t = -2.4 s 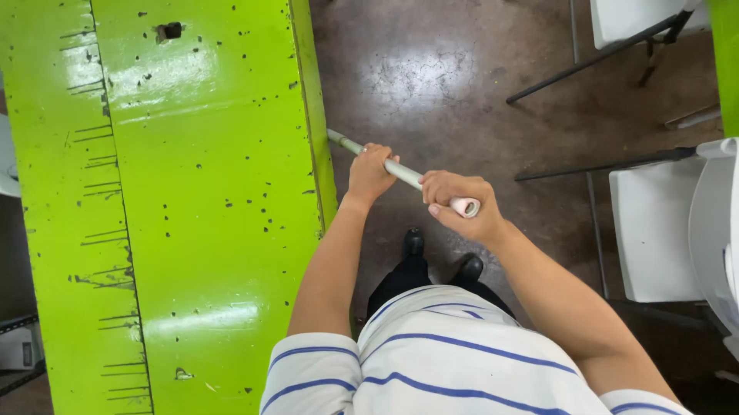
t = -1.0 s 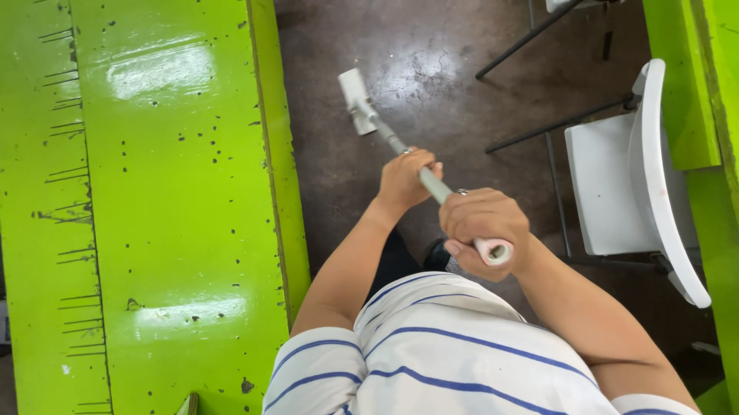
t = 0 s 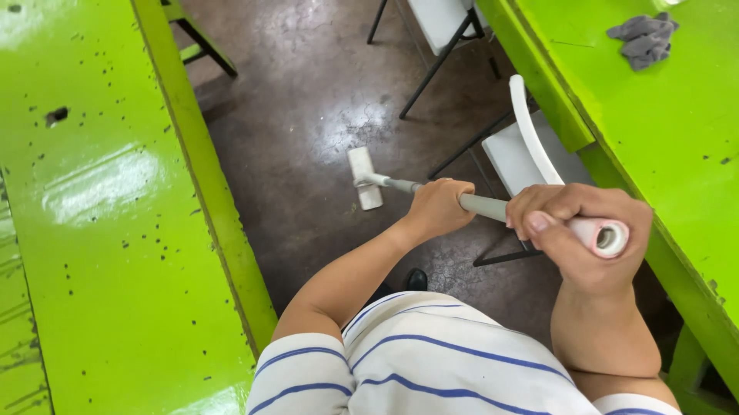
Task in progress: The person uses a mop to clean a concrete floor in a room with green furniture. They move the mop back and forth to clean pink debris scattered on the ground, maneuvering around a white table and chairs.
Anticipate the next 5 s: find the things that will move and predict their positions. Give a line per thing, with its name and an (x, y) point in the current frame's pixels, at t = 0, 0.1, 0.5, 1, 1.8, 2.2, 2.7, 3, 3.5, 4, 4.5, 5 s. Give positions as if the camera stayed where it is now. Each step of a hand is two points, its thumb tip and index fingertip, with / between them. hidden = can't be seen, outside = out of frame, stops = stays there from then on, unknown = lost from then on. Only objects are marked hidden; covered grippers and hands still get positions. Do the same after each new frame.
flat mop with grey handle: (413, 188) (445, 172) (488, 119) (517, 106) (360, 153) (260, 230) (258, 218) (286, 157) (342, 82) (329, 24) outside outside
left hand: (468, 205)/(460, 211) (491, 198)/(480, 200) (512, 150)/(510, 134) (475, 173)/(466, 136) (385, 185)/(377, 176) (309, 229)/(305, 234) (303, 222)/(304, 227) (341, 170)/(345, 173) (387, 96)/(381, 106) (369, 50)/(362, 64) (326, 29)/(320, 23) outside
right hand: (533, 219)/(553, 242) (540, 217)/(564, 232) (523, 166)/(536, 183) (500, 136)/(508, 149) (270, 211)/(288, 216) (137, 269)/(158, 283) (162, 265)/(190, 277) (230, 215)/(259, 224) (340, 98)/(363, 100) (333, 51)/(345, 59) (267, 25)/(268, 23) outside

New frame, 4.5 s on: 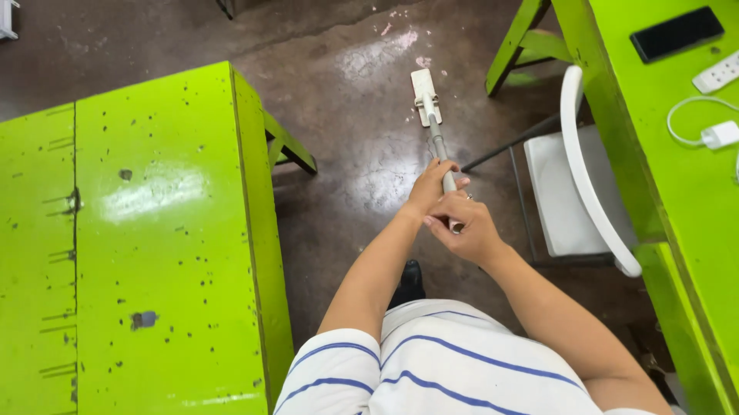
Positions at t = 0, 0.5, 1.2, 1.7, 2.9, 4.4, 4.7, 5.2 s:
flat mop with grey handle: (439, 145) (412, 76) outside outside outside outside outside outside
left hand: (469, 187)/(459, 174) (439, 130)/(431, 122) (424, 23)/(420, 15) outside outside outside outside outside
right hand: (428, 220)/(430, 220) (390, 143)/(390, 140) (383, 1)/outside outside outside outside outside outside

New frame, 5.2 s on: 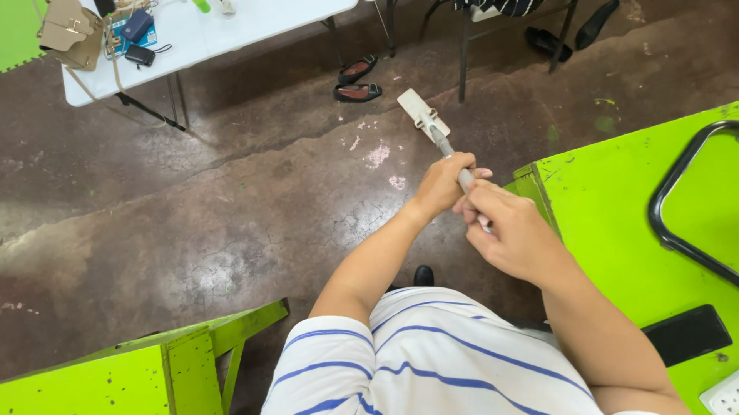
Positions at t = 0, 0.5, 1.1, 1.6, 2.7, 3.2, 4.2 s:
flat mop with grey handle: (448, 152) (415, 123) (355, 63) (344, 51) (397, 135) (348, 149) (307, 183)
black flat shoe with red insole: (358, 69) (358, 69) (358, 69) (339, 53) (320, 90) (320, 90) (270, 113)
black flat shoe with red insole: (358, 92) (358, 92) (358, 92) (358, 92) (358, 92) (317, 108) (271, 128)
left hand: (485, 174)/(467, 176) (455, 155)/(442, 155) (405, 105)/(393, 107) (388, 81)/(377, 89) (433, 169)/(419, 169) (387, 180)/(375, 179) (355, 211)/(343, 209)
right hand: (473, 223)/(472, 224) (427, 197)/(420, 188) (348, 131)/(348, 133) (336, 107)/(337, 108) (386, 224)/(390, 207) (327, 234)/(327, 231) (288, 268)/(280, 269)

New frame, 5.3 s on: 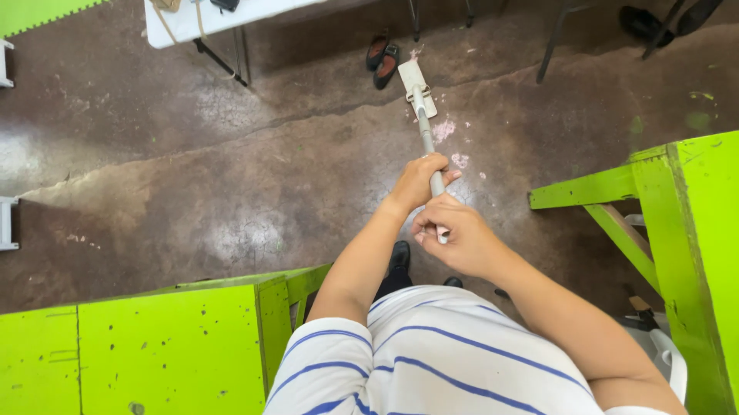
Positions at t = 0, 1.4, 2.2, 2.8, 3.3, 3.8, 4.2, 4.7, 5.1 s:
flat mop with grey handle: (428, 143) (401, 122) (397, 84) (455, 105) (496, 85) (501, 70) (484, 12) outside outside
black flat shoe with red insole: (376, 52) (371, 47) (391, 7) stops
black flat shoe with red insole: (387, 67) (390, 52) (402, 19) stops
left hand: (456, 176)/(441, 177) (441, 166)/(435, 163) (434, 127)/(424, 124) (462, 155)/(476, 151) (498, 158)/(505, 120) (541, 125)/(529, 118) (521, 75)/(512, 68) (520, 47)/(521, 25) (481, 63)/(471, 38)
right hand: (420, 238)/(418, 235) (431, 231)/(430, 230) (398, 159)/(392, 138) (452, 178)/(443, 170) (517, 155)/(513, 140) (536, 139)/(533, 136) (515, 82)/(515, 79) (521, 41)/(519, 35) (504, 54)/(496, 36)

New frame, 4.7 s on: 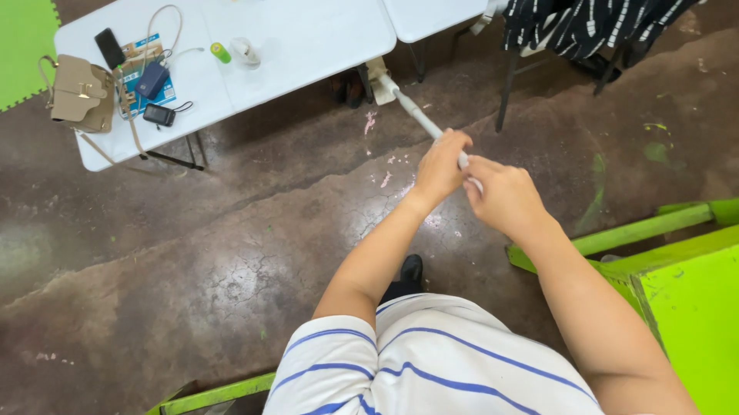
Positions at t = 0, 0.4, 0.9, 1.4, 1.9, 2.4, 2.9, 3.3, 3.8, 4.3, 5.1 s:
flat mop with grey handle: (421, 118) (419, 95) (447, 188) (429, 159) (429, 151) (419, 127) (427, 158) (424, 186) (417, 105) (428, 150) (449, 189)
left hand: (472, 168)/(469, 147) (434, 184)/(420, 157) (499, 217)/(477, 207) (452, 213)/(421, 171) (423, 232)/(407, 211) (411, 229)/(396, 209) (421, 227)/(407, 205) (417, 227)/(404, 204) (394, 230)/(379, 210) (424, 220)/(413, 199) (428, 221)/(418, 201)
right hand: (469, 187)/(467, 180) (458, 159)/(447, 140) (495, 273)/(485, 256) (433, 208)/(433, 203) (428, 207)/(426, 191) (401, 168)/(410, 153) (435, 213)/(441, 204) (430, 248)/(426, 246) (443, 167)/(441, 154) (444, 204)/(445, 203) (473, 243)/(478, 237)

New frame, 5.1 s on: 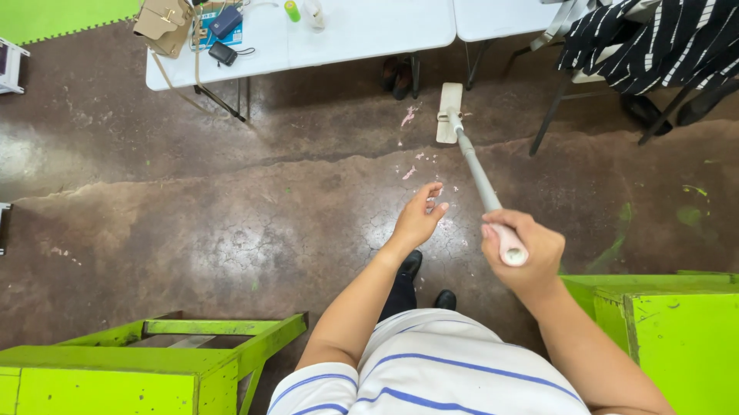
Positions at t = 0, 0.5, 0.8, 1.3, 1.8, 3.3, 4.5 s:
flat mop with grey handle: (476, 169) (472, 89) (470, 97) (455, 127) (460, 98) (472, 88) (477, 136)
left hand: (446, 207)/(442, 187) (433, 208)/(430, 189) (419, 206)/(414, 188) (444, 197)/(441, 178) (425, 200)/(420, 183) (412, 201)/(407, 182) (438, 209)/(435, 191)
right hand: (484, 224)/(491, 220) (479, 128)/(489, 116) (478, 148)/(490, 131) (467, 191)/(474, 173) (466, 156)/(475, 137) (480, 141)/(484, 123) (471, 204)/(475, 197)

